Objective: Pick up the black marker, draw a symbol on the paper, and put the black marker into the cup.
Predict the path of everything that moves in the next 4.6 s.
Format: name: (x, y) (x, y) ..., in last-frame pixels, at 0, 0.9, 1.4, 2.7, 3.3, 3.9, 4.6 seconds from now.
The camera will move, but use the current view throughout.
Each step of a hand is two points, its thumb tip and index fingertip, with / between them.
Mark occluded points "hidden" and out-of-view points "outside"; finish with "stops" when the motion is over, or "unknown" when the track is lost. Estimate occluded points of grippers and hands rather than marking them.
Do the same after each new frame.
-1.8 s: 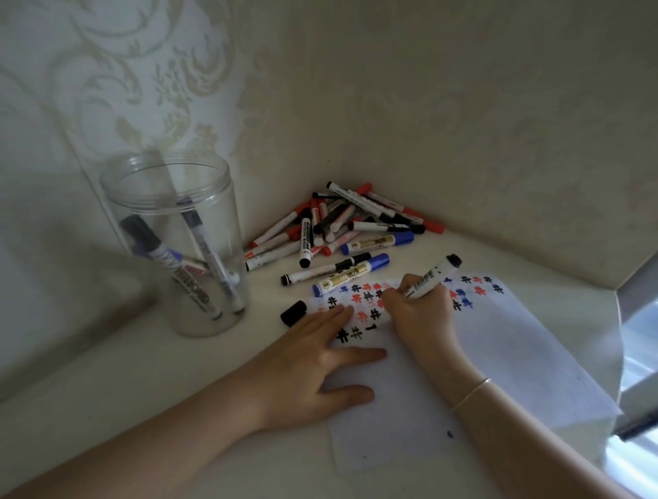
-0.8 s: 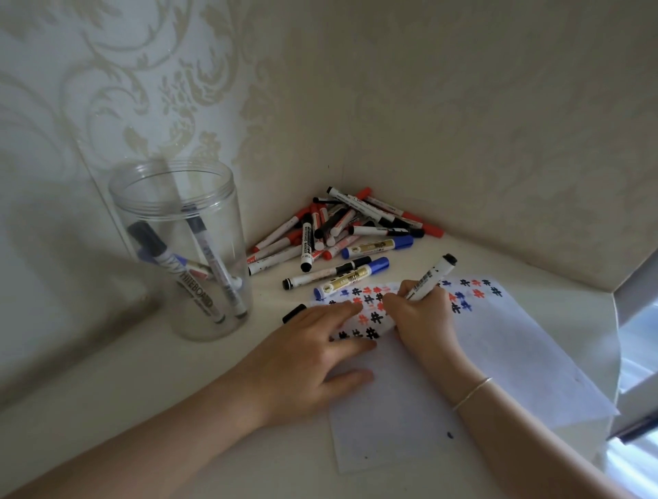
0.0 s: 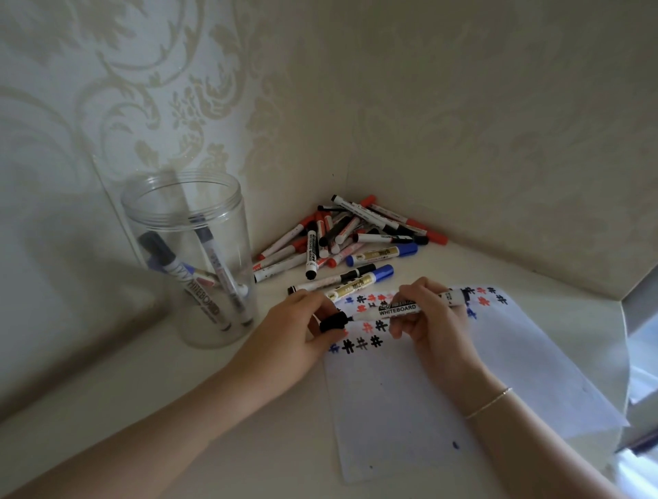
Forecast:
black whiteboard marker: (406, 308) (352, 317) (248, 138) (223, 262) stops
slim black marker: (331, 280) (331, 280) (331, 280) (366, 191) (450, 241) (438, 294) (435, 295)
black marker cap: (333, 322) (308, 320) (208, 78) (205, 227) stops
black marker cap: (365, 270) (365, 270) hidden (343, 229) (326, 274) (310, 315) (310, 315)
left hand: (350, 328)/(344, 318) (341, 310)/(335, 328) (239, 43)/(208, 56) (357, 220)/(358, 225) (331, 295)/(346, 283) (386, 378)/(376, 311) (387, 382)/(378, 312)
right hand: (395, 291)/(407, 306) (379, 283)/(379, 290) (295, 206)/(296, 225) (367, 166)/(373, 181) (397, 235)/(398, 248) (404, 301)/(417, 313) (405, 301)/(417, 309)

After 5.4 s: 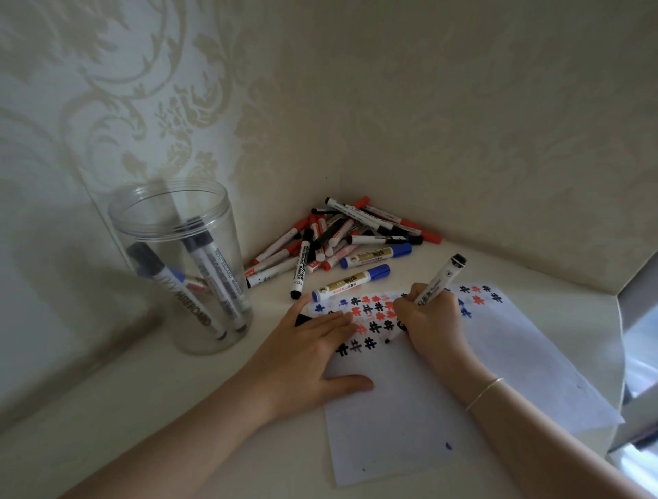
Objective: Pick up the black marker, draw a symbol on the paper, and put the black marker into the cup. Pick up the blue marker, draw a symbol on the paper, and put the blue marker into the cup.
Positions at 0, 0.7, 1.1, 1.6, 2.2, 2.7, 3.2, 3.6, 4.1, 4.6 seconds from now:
slim black marker: (428, 294) (424, 299) (414, 306) (386, 312) (367, 317) (113, 24) (213, 272) hidden hidden hidden
blue marker: (351, 283) (351, 283) (351, 283) (351, 283) (351, 283) (345, 282) (339, 217) (394, 196) (430, 226) (490, 214)
black marker cap: (302, 320) (319, 316) (337, 324) (332, 321) (320, 320) outside hidden hidden hidden hidden
blue marker cap: (379, 272) (379, 272) (379, 272) (379, 272) (379, 272) (358, 265) (340, 259) (340, 233) (333, 249) (327, 262)
left hand: (380, 381)/(371, 310) (311, 324)/(320, 305) (339, 340)/(340, 321) (353, 319)/(368, 317) (343, 314)/(347, 325) outside (222, 233)/(219, 245) (376, 245)/(358, 229) (395, 247)/(402, 267) (352, 259)/(358, 251)
right hand: (397, 303)/(410, 310) (411, 282)/(410, 296) (397, 288)/(407, 305) (392, 280)/(383, 304) (388, 284)/(406, 317) (360, 274)/(337, 262) (325, 232)/(337, 224) (363, 197)/(380, 203) (380, 223)/(386, 233) (441, 208)/(444, 221)

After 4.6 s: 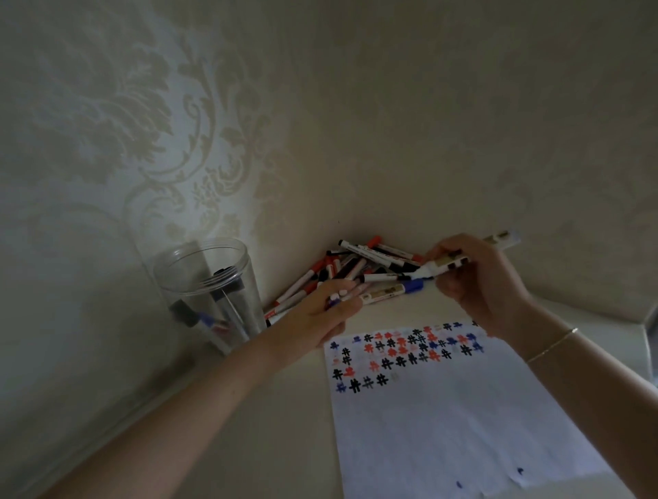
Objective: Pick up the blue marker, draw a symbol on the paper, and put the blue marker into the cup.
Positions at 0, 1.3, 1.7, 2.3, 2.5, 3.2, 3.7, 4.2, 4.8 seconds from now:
blue marker: (463, 258) (441, 332) (440, 331) (446, 332) (441, 332) (428, 325) (414, 331) (392, 334) (385, 332)
blue marker cap: (334, 302) (363, 327) (363, 327) (363, 327) (363, 327) (364, 335) (373, 336) (356, 339) (350, 334)
left hand: (356, 299)/(364, 291) (396, 418)/(393, 341) (397, 417)/(393, 340) (397, 416)/(394, 341) (396, 415)/(393, 339) (369, 335)/(370, 317) (384, 341)/(383, 328) (385, 332)/(387, 332) (375, 328)/(369, 321)
right hand: (434, 249)/(435, 261) (416, 340)/(430, 345) (414, 340)/(431, 343) (417, 338)/(430, 345) (415, 340)/(432, 345) (422, 314)/(430, 321) (410, 318)/(420, 326) (403, 308)/(416, 338) (398, 309)/(417, 338)

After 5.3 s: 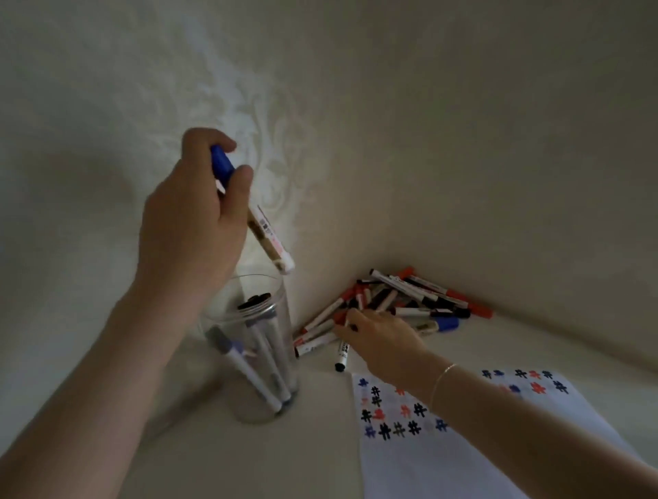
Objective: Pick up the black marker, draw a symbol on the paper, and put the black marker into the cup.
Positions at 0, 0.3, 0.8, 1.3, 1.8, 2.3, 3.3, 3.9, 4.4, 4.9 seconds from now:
blue marker: (252, 211) (252, 269) (259, 341) stops
black whiteboard marker: (345, 345) (343, 341) (377, 257) (435, 279) (535, 332) (507, 385) (498, 381) (496, 381) (503, 377) (494, 380)
blue marker cap: (222, 165) (245, 228) (237, 306) stops
black marker cap: (351, 301) (349, 296) (346, 286) (381, 304) (393, 353) (390, 359) (384, 371) (384, 371) (387, 373) (417, 374)
left hand: (244, 161)/(233, 145) (260, 236)/(249, 233) (281, 241)/(272, 254) (408, 298)/(419, 284) (399, 355)/(414, 344) (390, 375)/(406, 358) (454, 465)/(450, 386) (453, 465)/(448, 387) (386, 376)/(391, 361) (416, 383)/(421, 365)
right hand: (371, 347)/(340, 329) (360, 368)/(353, 367) (382, 235)/(387, 241) (385, 274)/(400, 283) (480, 306)/(479, 308) (465, 384)/(476, 396) (467, 389)/(485, 397) (463, 389)/(482, 398) (491, 354)/(472, 352) (484, 363)/(491, 377)

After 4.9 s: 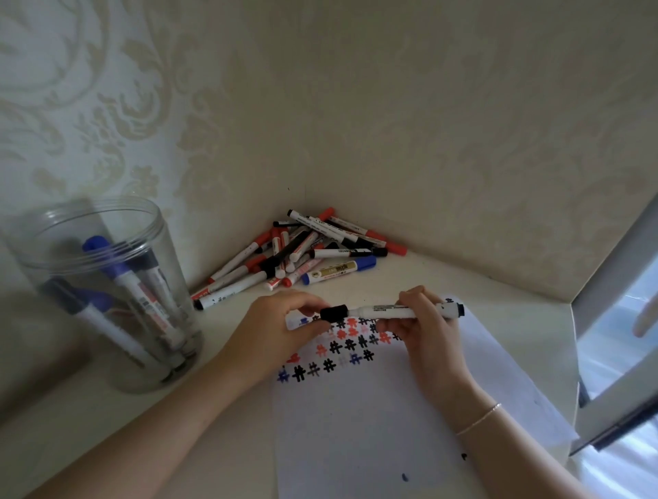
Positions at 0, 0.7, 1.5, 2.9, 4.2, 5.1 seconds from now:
black whiteboard marker: (406, 311) (371, 315) (346, 305) (157, 288) hidden hidden
slim black marker: (239, 286) (239, 286) (239, 286) (229, 290) (450, 242) (419, 311)
black marker cap: (333, 314) (319, 315) (297, 306) hidden hidden hidden
black marker cap: hidden hidden hidden hidden (318, 293) (337, 291)
left hand: (332, 323)/(338, 305) (331, 319)/(339, 314) (334, 303)/(326, 304) (161, 270)/(167, 262) (318, 294)/(340, 265) (379, 392)/(371, 314)
right hand: (397, 297)/(403, 309) (362, 308)/(365, 313) (358, 293)/(367, 308) (268, 308)/(254, 297) (411, 221)/(406, 242) (387, 314)/(396, 328)

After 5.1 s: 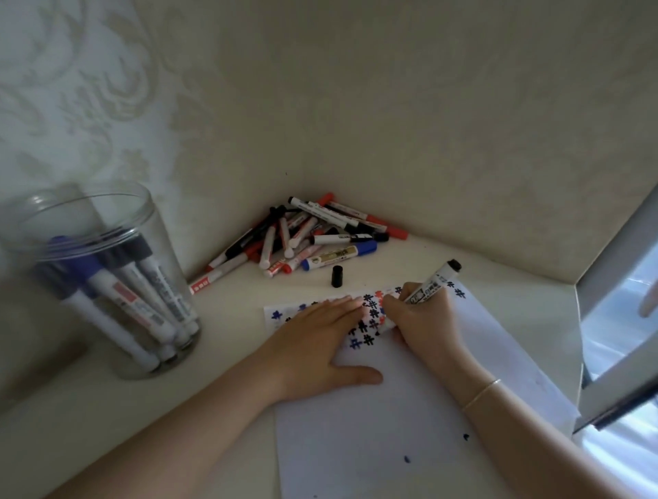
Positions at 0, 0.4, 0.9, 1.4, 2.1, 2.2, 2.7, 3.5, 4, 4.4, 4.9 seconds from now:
slim black marker: (421, 294) (420, 293) (418, 294) (430, 290) (445, 287) (441, 286) (441, 284) (425, 291) (424, 288) (398, 280) (398, 285)
black marker cap: (337, 276) (337, 276) (337, 276) (337, 276) (354, 277) (355, 275) (357, 275) (366, 289) (372, 286) (345, 276) (349, 278)
left hand: (381, 375)/(372, 299) (383, 373)/(374, 297) (383, 373)/(373, 298) (382, 369)/(374, 299) (352, 265)/(352, 258) (351, 267)/(350, 258) (367, 279)/(357, 258) (378, 294)/(388, 264) (387, 291)/(396, 268) (376, 274)/(377, 286) (380, 277)/(373, 287)
right hand: (388, 298)/(398, 311) (390, 302)/(405, 312) (389, 303)/(405, 310) (396, 293)/(411, 307) (435, 267)/(439, 277) (430, 268)/(434, 278) (429, 265)/(437, 278) (414, 282)/(427, 296) (413, 274)/(420, 287) (440, 256)/(435, 281) (428, 262)/(427, 294)

